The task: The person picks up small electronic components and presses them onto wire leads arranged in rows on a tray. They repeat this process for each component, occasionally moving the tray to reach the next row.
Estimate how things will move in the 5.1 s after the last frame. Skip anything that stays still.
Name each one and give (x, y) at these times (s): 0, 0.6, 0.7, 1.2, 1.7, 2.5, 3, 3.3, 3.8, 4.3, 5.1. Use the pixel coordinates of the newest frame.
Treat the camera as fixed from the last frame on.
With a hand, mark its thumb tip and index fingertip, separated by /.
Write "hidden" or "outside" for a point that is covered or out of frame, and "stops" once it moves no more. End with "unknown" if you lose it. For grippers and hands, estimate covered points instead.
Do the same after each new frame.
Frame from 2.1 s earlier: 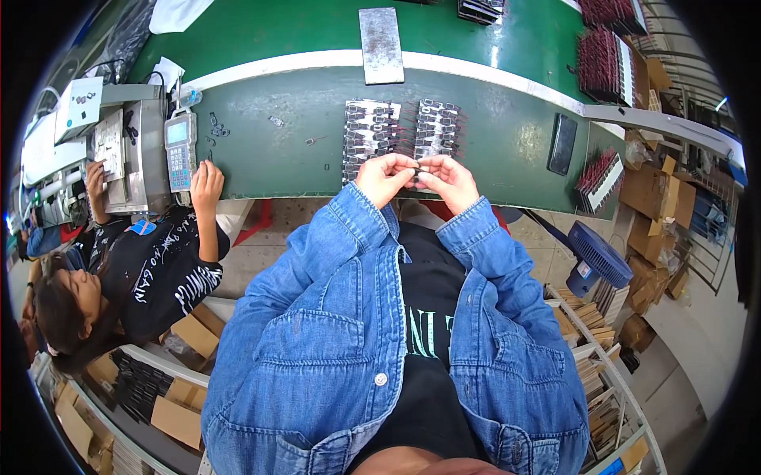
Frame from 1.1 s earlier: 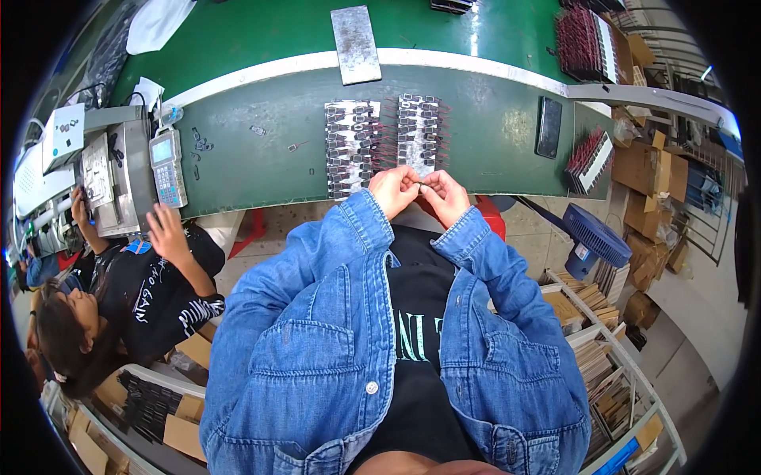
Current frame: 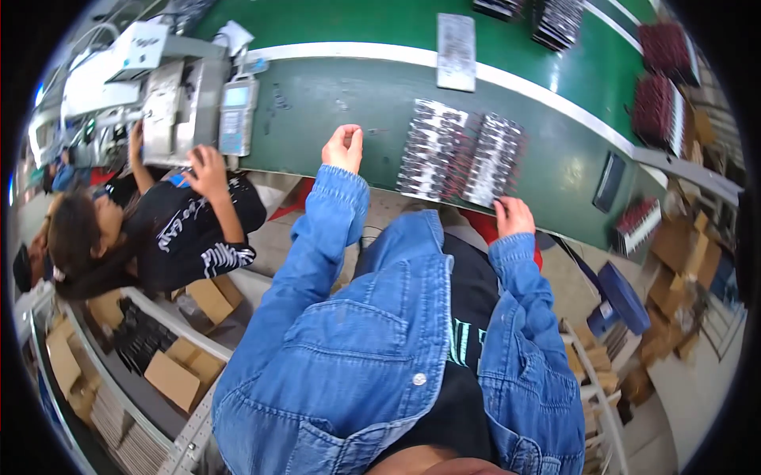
small black electronic component with wire leads: (342, 103) (336, 106) (337, 108) (429, 146) (465, 171) (468, 176) (472, 181) (473, 180) (474, 178) (480, 175) (495, 198)
left hand: (362, 134)/(361, 133) (335, 110)/(330, 111) (341, 108)/(335, 110) (419, 146)/(414, 135) (458, 181)/(462, 164) (462, 183)/(464, 168) (465, 186)/(467, 177) (466, 185)/(469, 176) (467, 178)/(472, 174) (469, 178)/(469, 171) (467, 186)/(471, 179)
right hand: (497, 204)/(504, 201) (496, 203)/(504, 203) (498, 205)/(506, 206) (482, 178)/(482, 169) (474, 172)/(472, 167) (473, 176)/(474, 170) (474, 180)/(475, 171) (476, 182)/(476, 174) (478, 181)/(477, 170) (478, 182)/(480, 175) (490, 201)/(497, 201)

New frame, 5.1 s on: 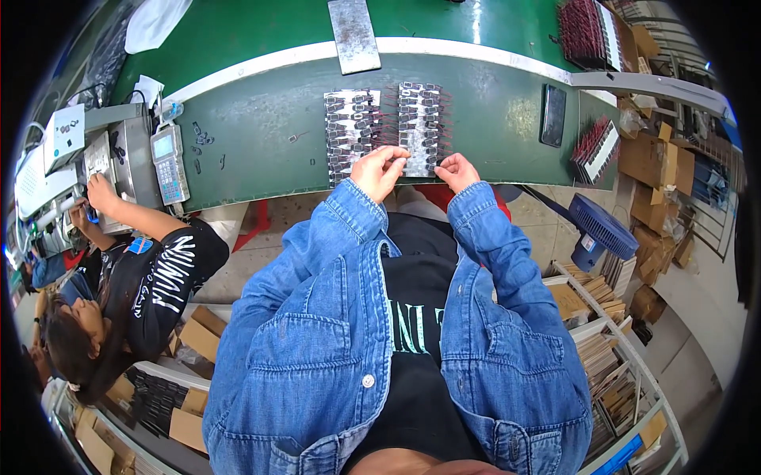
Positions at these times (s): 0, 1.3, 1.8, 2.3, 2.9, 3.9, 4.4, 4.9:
small black electronic component with wire leads: (222, 162) hidden hidden hidden (405, 152) (409, 158) (408, 163) (407, 164)
left hand: (401, 163)/(404, 155) (293, 145)/(286, 138) (229, 160)/(222, 159) (270, 142)/(268, 141) (407, 160)/(403, 146) (408, 164)/(410, 145) (407, 169)/(410, 152) (408, 168)/(412, 154)
right hand: (435, 170)/(443, 167) (437, 179)/(437, 173) (468, 162)/(469, 155) (444, 153)/(441, 146) (420, 149)/(417, 148) (420, 154)/(419, 150) (418, 159)/(418, 156) (418, 161)/(420, 151)

